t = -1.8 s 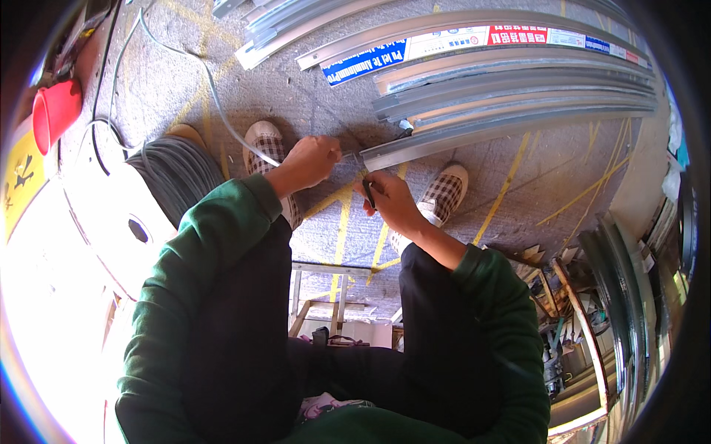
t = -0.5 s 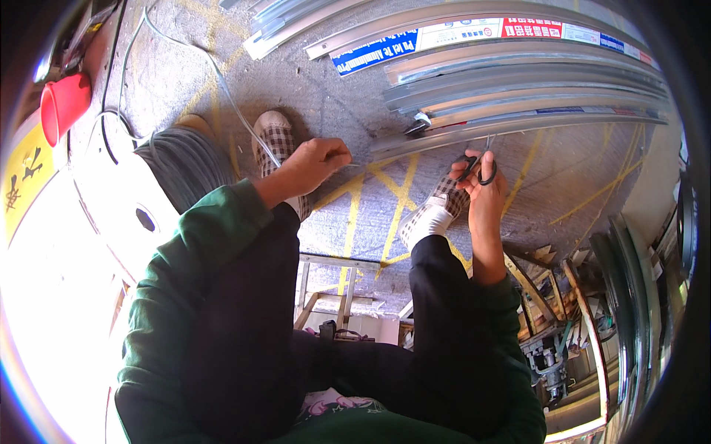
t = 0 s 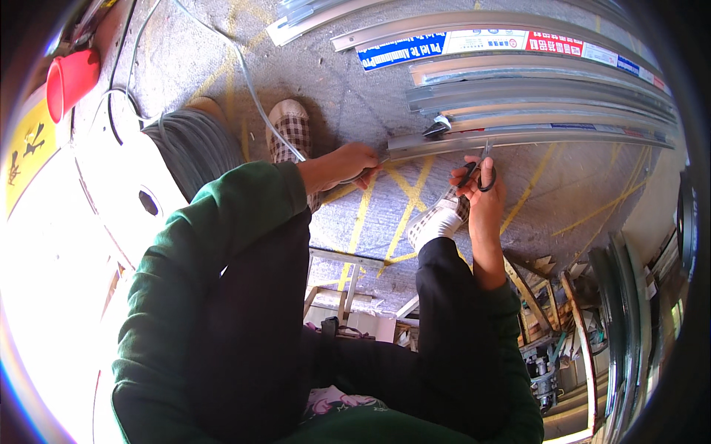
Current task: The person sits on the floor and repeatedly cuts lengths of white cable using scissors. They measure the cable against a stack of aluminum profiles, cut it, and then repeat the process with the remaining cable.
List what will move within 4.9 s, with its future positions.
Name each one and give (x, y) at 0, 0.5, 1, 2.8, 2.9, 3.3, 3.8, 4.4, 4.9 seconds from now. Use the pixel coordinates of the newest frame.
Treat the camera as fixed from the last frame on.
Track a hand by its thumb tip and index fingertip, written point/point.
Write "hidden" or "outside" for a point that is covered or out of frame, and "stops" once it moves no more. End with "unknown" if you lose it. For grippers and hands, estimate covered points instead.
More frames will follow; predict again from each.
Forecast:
black-handled scissors: (481, 168) (480, 167) (478, 167) (411, 185) (412, 185) (423, 189) (425, 192) (426, 189) (544, 170)
grey-white cable: (261, 111) (260, 111) (261, 111) (268, 107) (268, 107) (278, 95) stops
labelled aluminum profile: (522, 135) (522, 135) (522, 135) (533, 136) (533, 137) (537, 139) stops
left hand: (378, 162)/(377, 175) (378, 163)/(377, 173) (381, 161)/(376, 173) (399, 162)/(399, 143) stops

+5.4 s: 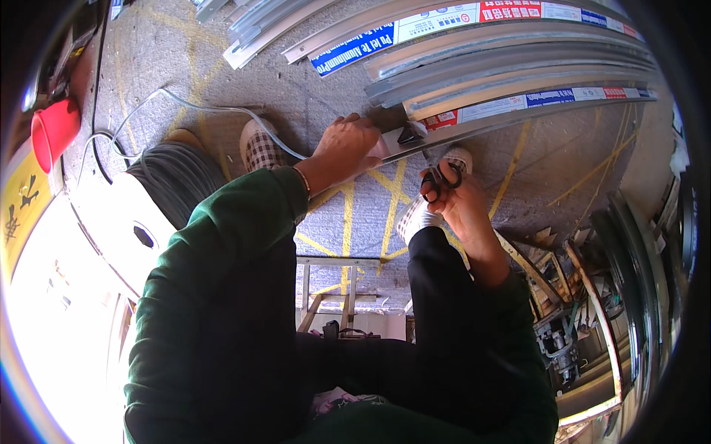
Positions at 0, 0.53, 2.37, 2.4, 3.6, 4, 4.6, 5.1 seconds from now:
black-handled scissors: (435, 174) (428, 175) (529, 127) (530, 128) (490, 160) (456, 161) (450, 166) (430, 163)
grey-white cable: (244, 111) (243, 111) (267, 153) (267, 163) (294, 228) (233, 135) (242, 64) (227, 139)
left hand: (375, 161)/(374, 143) (376, 162)/(375, 142) (264, 214)/(251, 203) (267, 228)/(260, 222) (156, 273)/(163, 259) (149, 223)/(124, 197) (248, 138)/(248, 136) (370, 148)/(364, 140)
right hand: (451, 159)/(428, 175) (441, 164)/(419, 179) (534, 133)/(531, 115) (534, 135)/(532, 121) (502, 160)/(480, 154) (472, 159)/(449, 164) (463, 163)/(442, 172) (443, 150)/(421, 167)

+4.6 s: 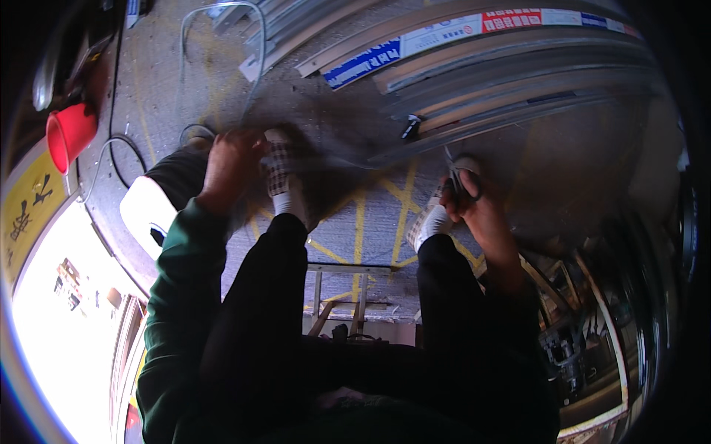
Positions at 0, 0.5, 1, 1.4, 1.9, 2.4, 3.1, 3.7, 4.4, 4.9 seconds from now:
black-handled scissors: (457, 175) (437, 172) (435, 172) (454, 174) (528, 142) (569, 127) (466, 177) (548, 134) (558, 125) (559, 124)
grey-white cable: (258, 78) (244, 148) (242, 149) (246, 156) (253, 167) (247, 153) (243, 149) (279, 144) stops
labelled aluminum profile: (513, 114) (518, 111) (525, 112) (526, 112) (527, 113) (527, 111) (531, 113) (538, 112) stops
left hand: (264, 147)/(264, 145) (380, 158)/(375, 151) (399, 156)/(393, 139) (401, 164)/(396, 152) (401, 163)/(396, 150) (403, 165)/(395, 149) (403, 169)/(397, 149) (397, 167)/(395, 145) (395, 167)/(393, 144) (397, 164)/(395, 150)
right hand: (469, 172)/(449, 181) (449, 160)/(429, 176) (447, 159)/(428, 173) (467, 160)/(448, 172) (538, 134)/(524, 137) (575, 120)/(567, 119) (479, 162)/(462, 172) (557, 123)/(546, 130) (567, 117)/(560, 121) (569, 114)/(561, 118)

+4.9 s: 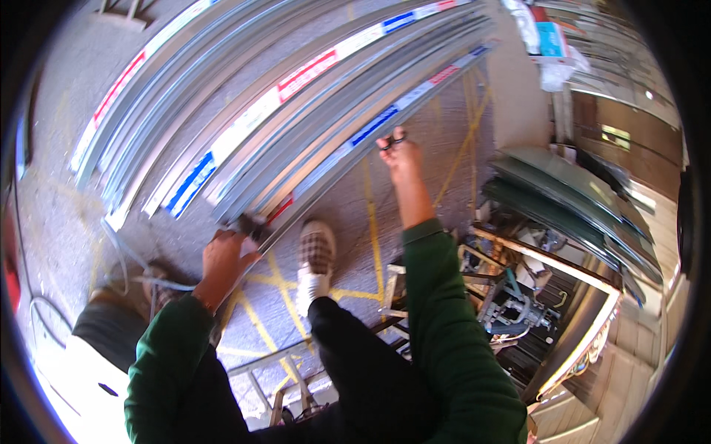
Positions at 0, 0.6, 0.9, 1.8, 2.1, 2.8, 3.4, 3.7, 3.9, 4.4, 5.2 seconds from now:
black-handled scissors: (391, 140) (284, 285) (268, 286) (255, 283) (261, 285) (253, 273) (448, 112) (417, 137) (353, 179) (308, 232) (336, 165)
grey-white cable: (156, 281) (154, 278) (154, 278) (160, 280) (159, 281) (157, 292) (198, 259) (141, 258) (171, 303) (115, 400) (215, 339)
left hand: (257, 257)/(251, 245) (233, 274)/(227, 277) (230, 282)/(229, 287) (237, 289)/(233, 288) (234, 291)/(232, 293) (247, 301)/(249, 299) (166, 337)/(165, 329) (173, 356)/(168, 353) (189, 392)/(188, 393) unknown
right hand: (396, 125)/(390, 134) (279, 291)/(281, 295) (263, 292)/(272, 297) (249, 287)/(265, 287) (257, 294)/(268, 293) (254, 293)/(245, 277) (438, 101)/(437, 93) (426, 127)/(418, 119) (348, 165)/(344, 158) (299, 234)/(291, 219) (312, 176)/(314, 157)

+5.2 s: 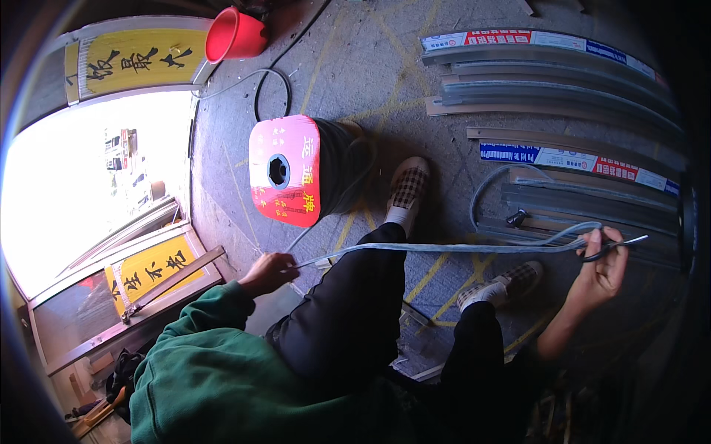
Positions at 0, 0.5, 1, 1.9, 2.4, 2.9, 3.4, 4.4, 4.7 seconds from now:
black-handled scissors: (609, 245) (619, 264) (623, 294) (553, 258) (599, 289) (593, 305) (614, 311) (577, 278) (575, 278)
grey-white cable: (433, 248) (477, 174) (483, 219) (532, 237) (525, 256) (493, 262) (509, 234) (527, 224) (528, 223)
left hand: (293, 272)/(288, 271) (190, 134)/(200, 119) (278, 302)/(280, 301) (513, 228)/(520, 231) (433, 233)/(441, 235) (408, 219)/(404, 222) (373, 175)/(374, 173) (528, 164)/(540, 155) (532, 157)/(543, 148)
right hand: (595, 236)/(604, 228) (614, 250)/(621, 246) (622, 280)/(627, 278) (537, 258)/(544, 247) (604, 287)/(609, 278) (588, 313)/(591, 290) (619, 316)/(624, 300) (579, 273)/(581, 264) (577, 271)/(579, 263)

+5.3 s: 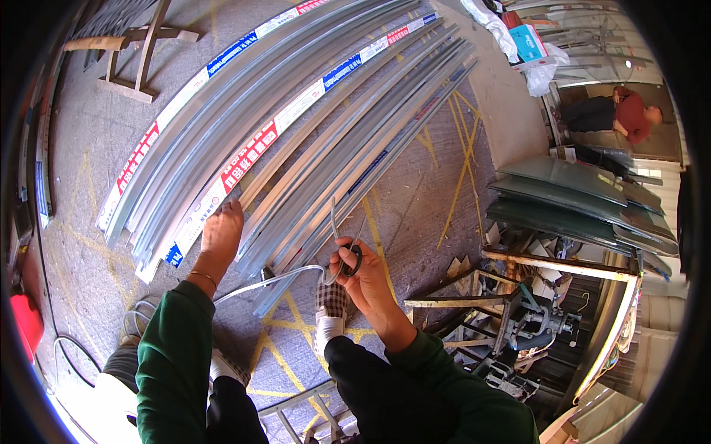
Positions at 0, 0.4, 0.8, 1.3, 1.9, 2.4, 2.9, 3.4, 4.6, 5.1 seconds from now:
black-handled scissors: (351, 254) (349, 254) (347, 254) (346, 255) (345, 257) (345, 259) (352, 255) (350, 256) (310, 294) (322, 284)
grey-white cable: (270, 280) (266, 281) (263, 282) (262, 282) (261, 282) (264, 283) (264, 283) (264, 282) (201, 304) (215, 290)
labelled aluminum profile: (272, 130) (270, 131) (270, 131) (270, 131) (270, 131) (261, 138) (255, 144) (268, 156) stops
left hand: (230, 220)/(231, 210) (234, 218)/(233, 206) (235, 214)/(236, 214) (249, 236)/(235, 214) (241, 226)/(212, 186) (245, 228)/(216, 184) (248, 224)/(217, 177) (244, 222)/(233, 188) (261, 272)/(280, 279) (296, 311)/(302, 314)

